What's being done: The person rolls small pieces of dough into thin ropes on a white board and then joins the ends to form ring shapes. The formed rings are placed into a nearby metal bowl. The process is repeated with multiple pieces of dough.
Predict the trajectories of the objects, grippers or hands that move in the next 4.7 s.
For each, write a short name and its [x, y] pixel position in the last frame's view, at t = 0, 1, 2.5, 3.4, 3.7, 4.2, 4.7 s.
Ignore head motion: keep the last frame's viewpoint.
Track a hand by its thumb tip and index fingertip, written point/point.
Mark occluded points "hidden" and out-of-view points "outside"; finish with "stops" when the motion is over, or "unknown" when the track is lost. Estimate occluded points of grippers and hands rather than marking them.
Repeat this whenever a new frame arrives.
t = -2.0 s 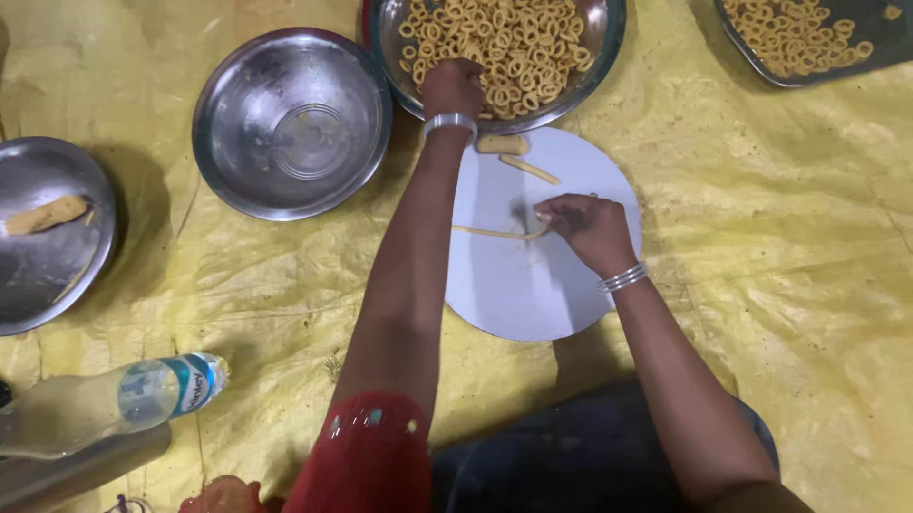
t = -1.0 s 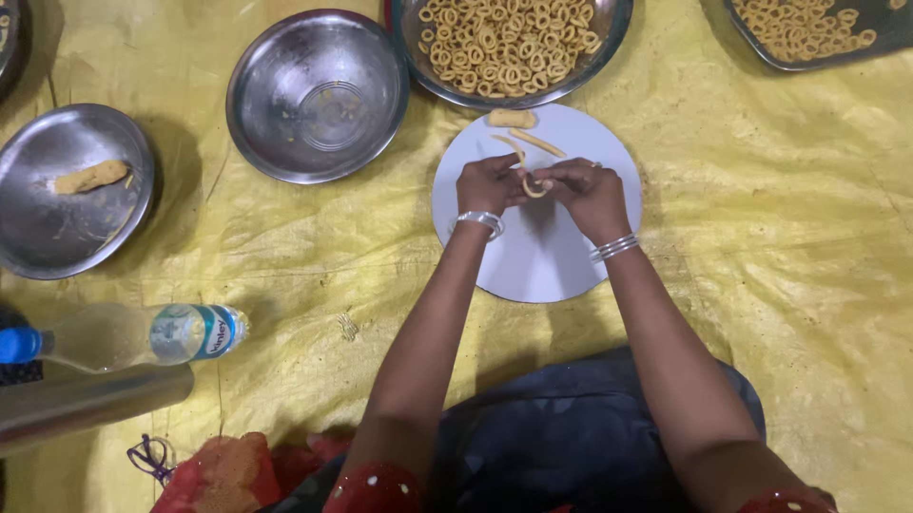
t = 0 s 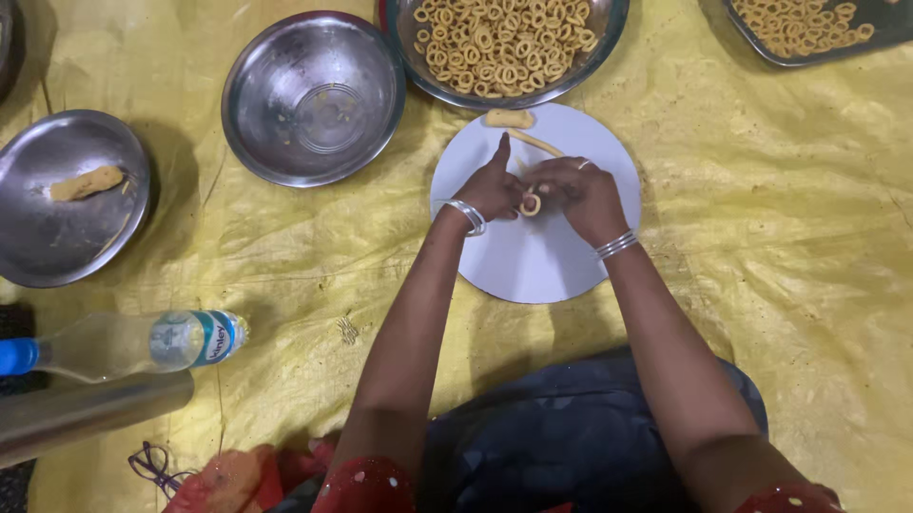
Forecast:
left hand: [523, 198]/[499, 135] [520, 200]/[521, 167] [515, 190]/[519, 189] [528, 185]/[526, 192] [532, 195]/[529, 197] [529, 214]/[526, 223] [521, 204]/[516, 211]
right hand: [543, 188]/[532, 176] [541, 186]/[542, 174] [545, 190]/[541, 171] [544, 189]/[538, 179] [542, 193]/[541, 179] [544, 211]/[528, 200] [548, 185]/[548, 194]

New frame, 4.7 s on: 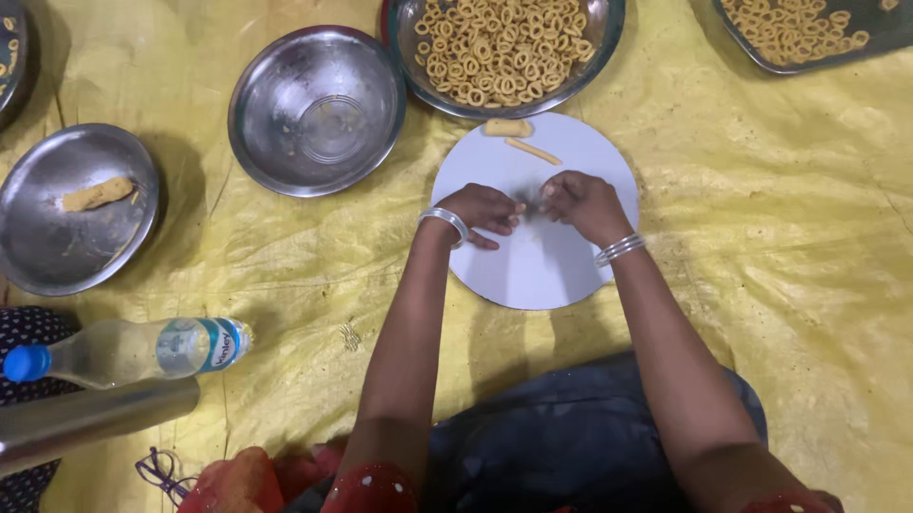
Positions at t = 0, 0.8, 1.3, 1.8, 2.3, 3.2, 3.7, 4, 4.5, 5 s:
yellow dough strip: [534, 151] [534, 151] [530, 182] [526, 215] [541, 189] [516, 231] [515, 209] [519, 207] [525, 202] [531, 204]
left hand: [521, 206]/[516, 213] [507, 104]/[521, 91] [528, 186]/[535, 184] [539, 219]/[546, 196] [599, 216]/[583, 162] [543, 271]/[544, 222] [544, 230]/[536, 173] [579, 185]/[552, 117] [584, 186]/[555, 124] [595, 214]/[570, 162]
right hand: [548, 187]/[548, 196] [563, 186]/[558, 192] [577, 180]/[577, 171] [587, 167]/[587, 164] [600, 158]/[603, 148] [607, 159]/[612, 140] [603, 161]/[612, 142] [610, 156]/[644, 134] [609, 165]/[654, 139] [605, 166]/[653, 142]

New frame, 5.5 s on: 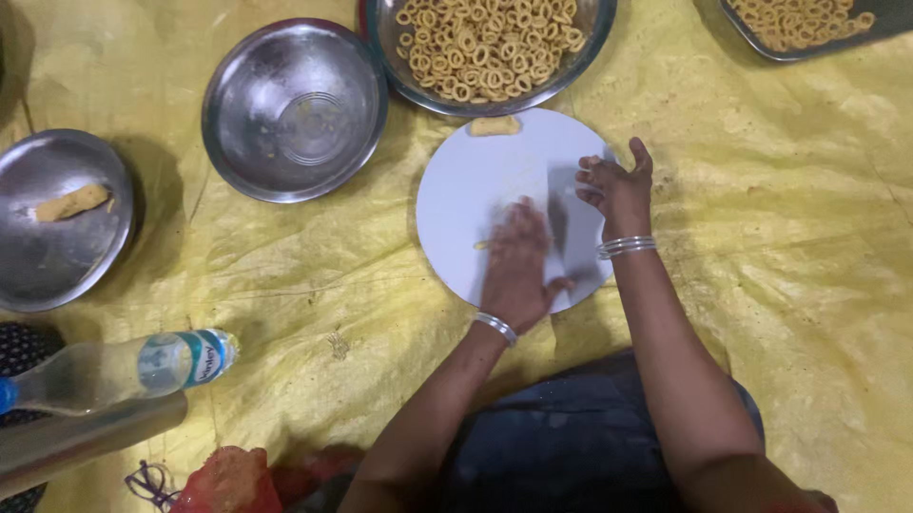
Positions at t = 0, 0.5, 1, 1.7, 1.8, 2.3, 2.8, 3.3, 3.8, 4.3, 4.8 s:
yellow dough strip: [514, 244] [511, 210] [513, 190] [514, 198] [515, 208] [516, 205] [524, 245] [508, 209] [515, 207] [517, 206] [520, 228]
left hand: [572, 278]/[533, 210] [565, 212]/[533, 146] [570, 168]/[550, 106] [531, 157]/[498, 95] [535, 182]/[507, 118] [536, 184]/[501, 125] [548, 260]/[511, 207] [532, 206]/[504, 148] [556, 190]/[527, 130] [490, 139]/[492, 120] [573, 248]/[532, 179]

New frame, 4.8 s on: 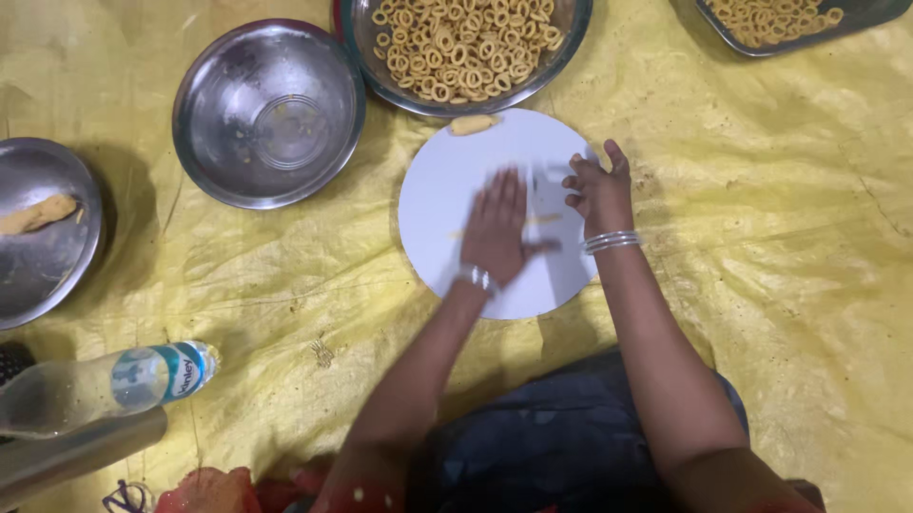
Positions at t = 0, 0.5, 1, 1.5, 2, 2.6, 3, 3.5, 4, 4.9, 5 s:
yellow dough strip: [505, 227] [499, 199] [505, 239] [503, 196] [503, 198] [505, 214] [501, 219] [496, 216] [498, 216] [495, 193] [498, 208]
left hand: [558, 246]/[516, 178] [545, 182]/[515, 123] [518, 269]/[487, 209] [480, 165]/[460, 123] [463, 142]/[461, 106] [411, 171]/[406, 141] stops
right hand: [573, 160]/[609, 143] [580, 164]/[612, 144] [579, 168]/[611, 145] [578, 166]/[612, 146] [572, 166]/[600, 131] [477, 272]/[510, 209] [470, 283]/[511, 220] [474, 287]/[514, 218] [491, 277]/[526, 208] [485, 235]/[522, 170] [486, 264]/[529, 200]

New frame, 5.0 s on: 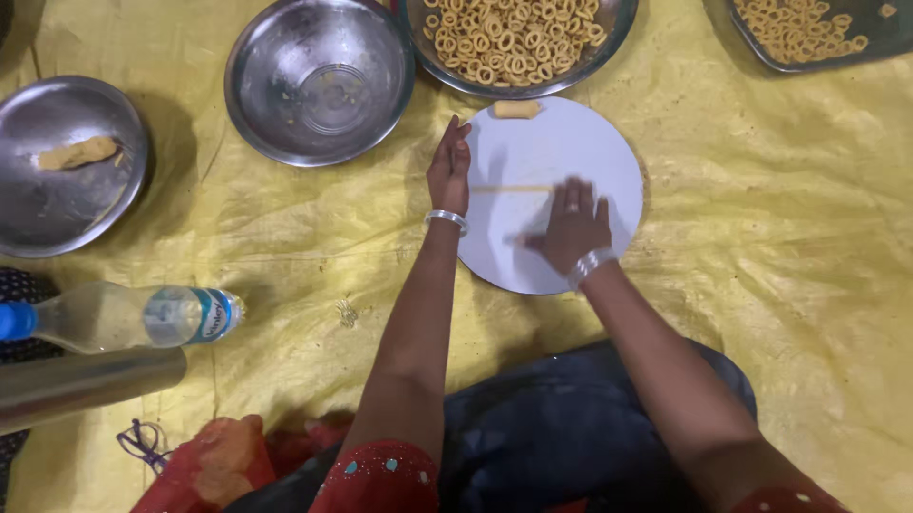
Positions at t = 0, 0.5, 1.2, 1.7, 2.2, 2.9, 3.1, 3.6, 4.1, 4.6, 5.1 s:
left hand: [461, 137]/[451, 117] [464, 136]/[455, 117] [465, 138]/[455, 118] [466, 137]/[458, 117] [467, 136]/[458, 116] [510, 173]/[495, 135] [517, 217]/[503, 176] [527, 235]/[500, 191] [533, 258]/[500, 207] [543, 201]/[516, 156] [550, 184]/[528, 149]
right hand: [518, 237]/[564, 182] [521, 235]/[565, 177] [542, 236]/[584, 181] [544, 235]/[592, 184] [515, 240]/[555, 182] [517, 215]/[559, 156] [525, 240]/[555, 183] [567, 167]/[596, 130] [580, 154]/[596, 131] stops

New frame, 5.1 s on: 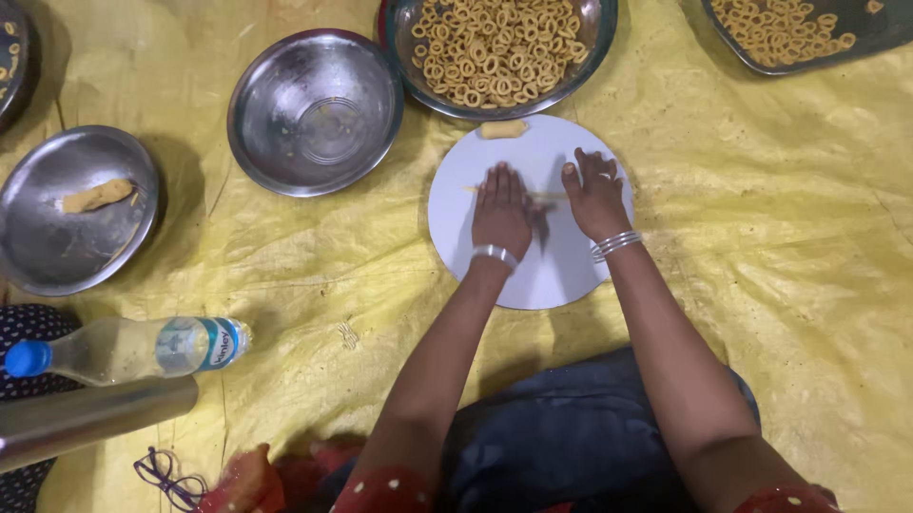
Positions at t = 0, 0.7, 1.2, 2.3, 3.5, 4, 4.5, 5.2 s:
yellow dough strip: [528, 192] [529, 196] [522, 206] [519, 227] [531, 223] [531, 203] [535, 213] [540, 228]
left hand: [535, 201]/[511, 168] [559, 209]/[533, 163] [560, 230]/[532, 180] [577, 259]/[548, 205] [620, 232]/[615, 173] [618, 169]/[600, 113] [522, 220]/[488, 172] [531, 246]/[499, 194]
right hand: [565, 168]/[579, 149] [573, 164]/[586, 146] [575, 161]/[588, 147] [607, 145]/[611, 138] [646, 131]/[661, 127] [623, 143]/[660, 128] [626, 140]/[659, 129] [623, 142]/[652, 131]

